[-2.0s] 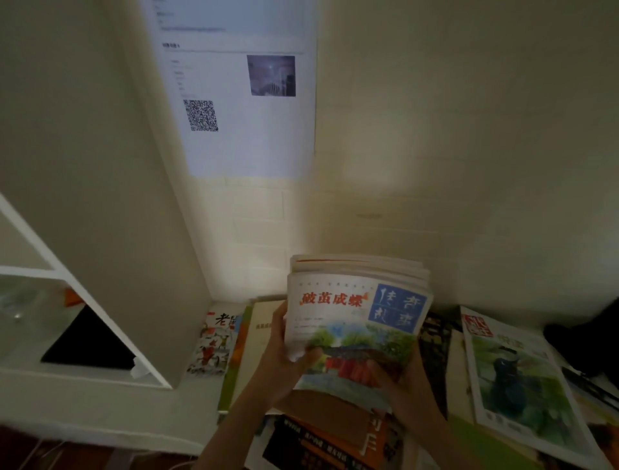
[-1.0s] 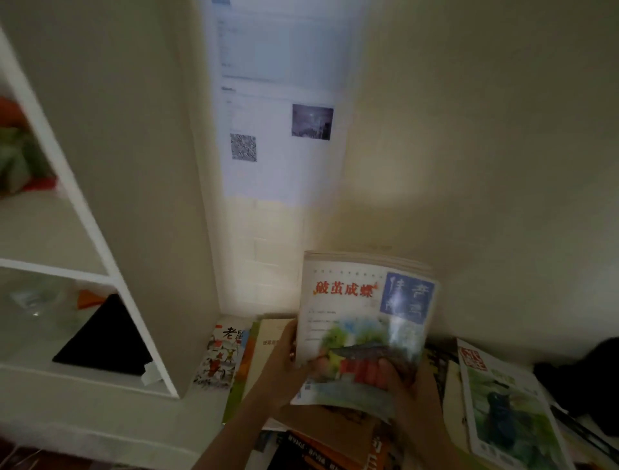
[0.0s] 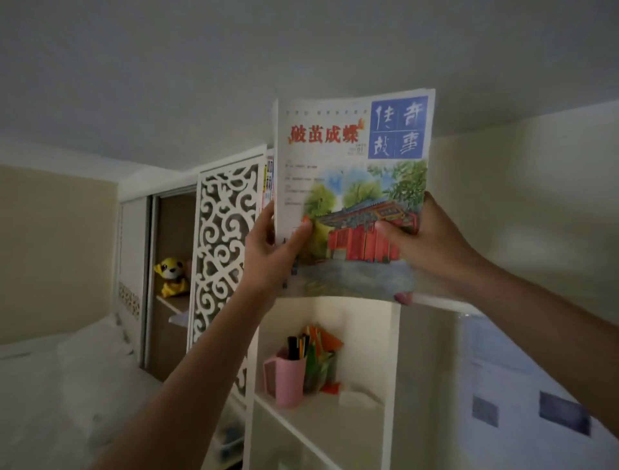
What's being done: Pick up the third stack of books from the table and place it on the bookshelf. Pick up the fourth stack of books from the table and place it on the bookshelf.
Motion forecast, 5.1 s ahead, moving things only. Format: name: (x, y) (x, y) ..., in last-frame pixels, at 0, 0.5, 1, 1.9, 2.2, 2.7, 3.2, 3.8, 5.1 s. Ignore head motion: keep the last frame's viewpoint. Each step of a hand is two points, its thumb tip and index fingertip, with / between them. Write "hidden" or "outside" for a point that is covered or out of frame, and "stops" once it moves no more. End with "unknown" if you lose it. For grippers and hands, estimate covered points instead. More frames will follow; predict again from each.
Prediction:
stack of magazines with red temple cover: (350, 197) (353, 214) (330, 217) (315, 216) (315, 215) (316, 216) (332, 265) hidden hidden
left hand: (309, 228)/(293, 204) (334, 223)/(316, 205) (311, 238)/(294, 208) (304, 261)/(301, 225) (300, 261)/(301, 229) (299, 263)/(302, 230) (405, 446)/(409, 444) outside outside
right hand: (375, 219)/(389, 200) (369, 229)/(377, 225) (345, 228)/(349, 224) (299, 261)/(318, 208) (296, 252)/(319, 197) (298, 252)/(317, 199) (442, 439)/(426, 435) outside outside

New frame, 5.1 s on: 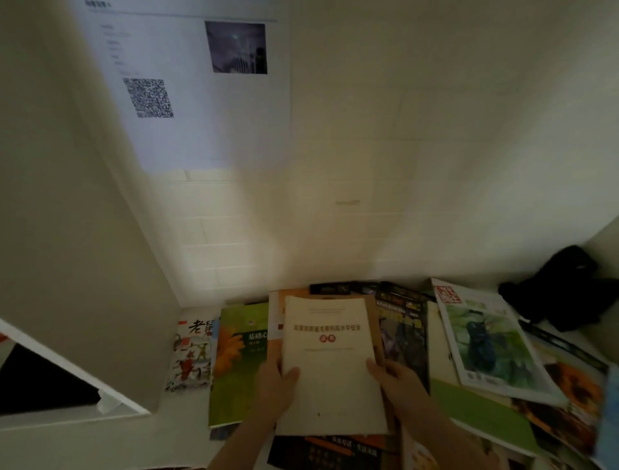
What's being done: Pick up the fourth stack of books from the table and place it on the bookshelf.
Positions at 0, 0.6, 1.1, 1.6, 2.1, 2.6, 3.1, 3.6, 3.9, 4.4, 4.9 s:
cream book with red title: (331, 366) (384, 341) (397, 350) (361, 344) (367, 346) (507, 334) (509, 352) (540, 348) (538, 345) (527, 336) (539, 396)
brown book with house picture: (376, 349) (336, 321) hidden hidden hidden hidden (460, 295) (541, 326) (549, 301) (537, 257) hidden
magazine with blue bird cover: (488, 341) (488, 341) (488, 341) (488, 341) (488, 341) (508, 334) (532, 326) (560, 317) (561, 295) hidden hidden
cream and green Journey to the West book: (464, 392) (464, 392) (464, 392) (464, 392) (464, 392) (464, 392) (464, 392) (464, 392) (464, 392) (464, 392) (466, 360)
left hand: (300, 366)/(291, 344) (350, 334)/(343, 320) (365, 341)/(351, 319) (337, 341)/(314, 316) (344, 336)/(325, 312) (481, 324)/(453, 310) (482, 341)/(457, 300) (492, 355)/(488, 323) (498, 340)/(484, 312) (494, 321)/(473, 310) (459, 375)/(424, 348)
right hand: (365, 361)/(362, 368) (408, 352)/(413, 347) (412, 368)/(418, 364) (388, 356)/(394, 342) (386, 366)/(396, 352) (535, 353)/(538, 339) (526, 376)/(536, 355) (533, 358)/(541, 346) (529, 357)/(546, 339) (541, 358)/(556, 337) (567, 410)/(566, 401)

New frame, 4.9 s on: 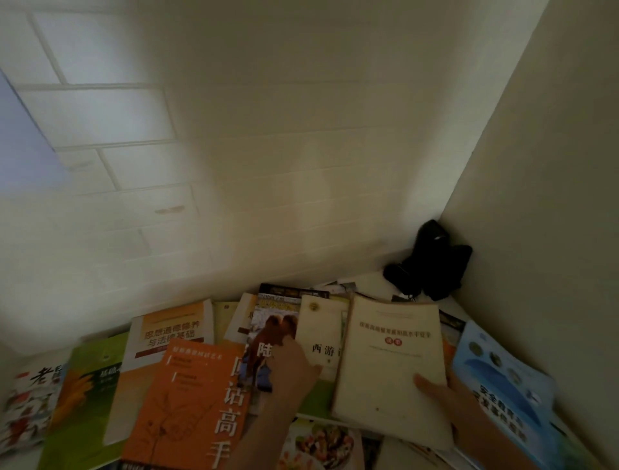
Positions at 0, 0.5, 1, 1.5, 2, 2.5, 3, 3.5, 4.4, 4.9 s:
cream and green Journey to the West book: (322, 349) (330, 305) (397, 361) (363, 338) outside hidden hidden hidden hidden hidden
left hand: (321, 364)/(292, 345) (300, 300)/(291, 290) (369, 348)/(358, 342) (343, 331)/(336, 329) outside unknown
right hand: (410, 376)/(417, 367) (411, 375)/(417, 362) (403, 366)/(408, 363) (383, 357)/(390, 329) (3, 419)/(53, 325) unknown

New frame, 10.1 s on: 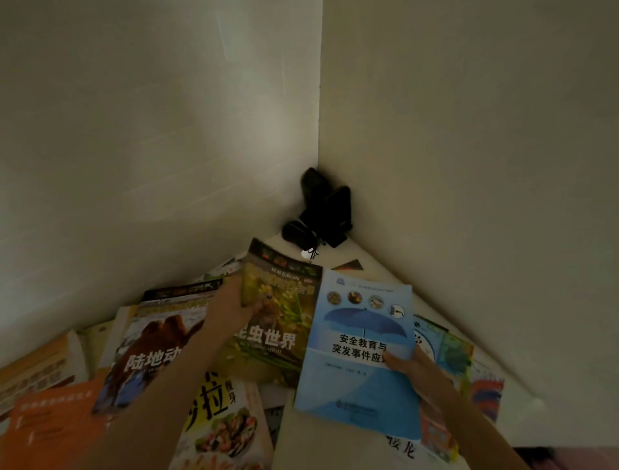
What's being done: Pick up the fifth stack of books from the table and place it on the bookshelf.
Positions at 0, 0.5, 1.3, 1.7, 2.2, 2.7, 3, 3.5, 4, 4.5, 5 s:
blue book with umbrella cover: (361, 351) (366, 418) (393, 461) (379, 449) (366, 445) (366, 447) (370, 370) (376, 266) (260, 164) hidden hidden
green insect world book: (273, 315) (356, 329) (396, 381) (387, 375) (363, 436) (379, 306) (388, 233) (385, 272) hidden hidden hidden
cream education textbook with red stripe: (334, 444) (334, 444) (324, 435) (299, 421) (380, 346) (365, 362) (369, 319) (365, 312) (265, 283) hidden hidden
left hand: (266, 300)/(250, 277) (343, 307)/(329, 287) (321, 396)/(291, 373) (295, 355)/(280, 345) (347, 302)/(338, 289) (345, 350)/(324, 335) (346, 321)/(329, 297) (335, 319)/(321, 289) (233, 277)/(218, 258) unknown
right hand: (378, 353)/(377, 339) (421, 320)/(378, 331) (418, 384)/(415, 377) (409, 376)/(407, 372) (437, 335)/(399, 345) (387, 367)/(390, 348) (393, 337)/(401, 304) (371, 334)/(384, 314) (296, 291)/(308, 256) unknown

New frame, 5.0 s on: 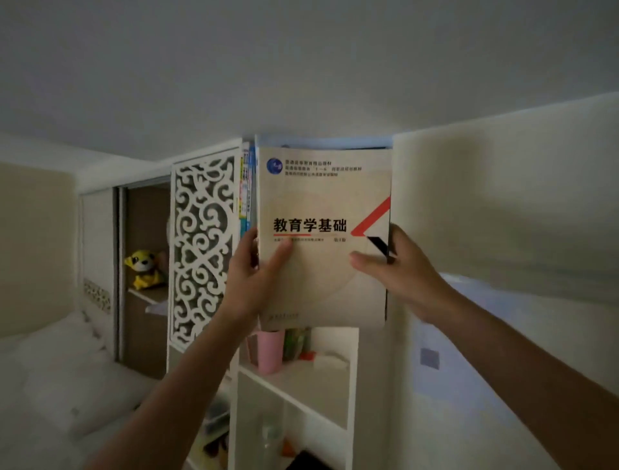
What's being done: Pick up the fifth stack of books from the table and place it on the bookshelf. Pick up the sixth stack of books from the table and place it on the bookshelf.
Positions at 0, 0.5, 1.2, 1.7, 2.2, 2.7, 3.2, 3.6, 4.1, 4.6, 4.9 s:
blue book with umbrella cover: (327, 141) (342, 135) (304, 201) (301, 199) (302, 202) (311, 241) hidden hidden hidden hidden hidden
cream education textbook with red stripe: (324, 237) (348, 199) (333, 208) (323, 206) (324, 206) (335, 242) hidden hidden hidden hidden hidden
left hand: (290, 244)/(280, 228) (330, 190)/(319, 185) (313, 223)/(305, 203) (307, 240)/(306, 207) (303, 244)/(301, 206) (390, 386)/(394, 389) outside outside outside outside outside
right hand: (348, 254)/(359, 232) (363, 206)/(368, 191) (344, 219)/(343, 206) (302, 229)/(321, 198) (306, 246)/(322, 197) (401, 383)/(396, 387) outside outside outside outside outside

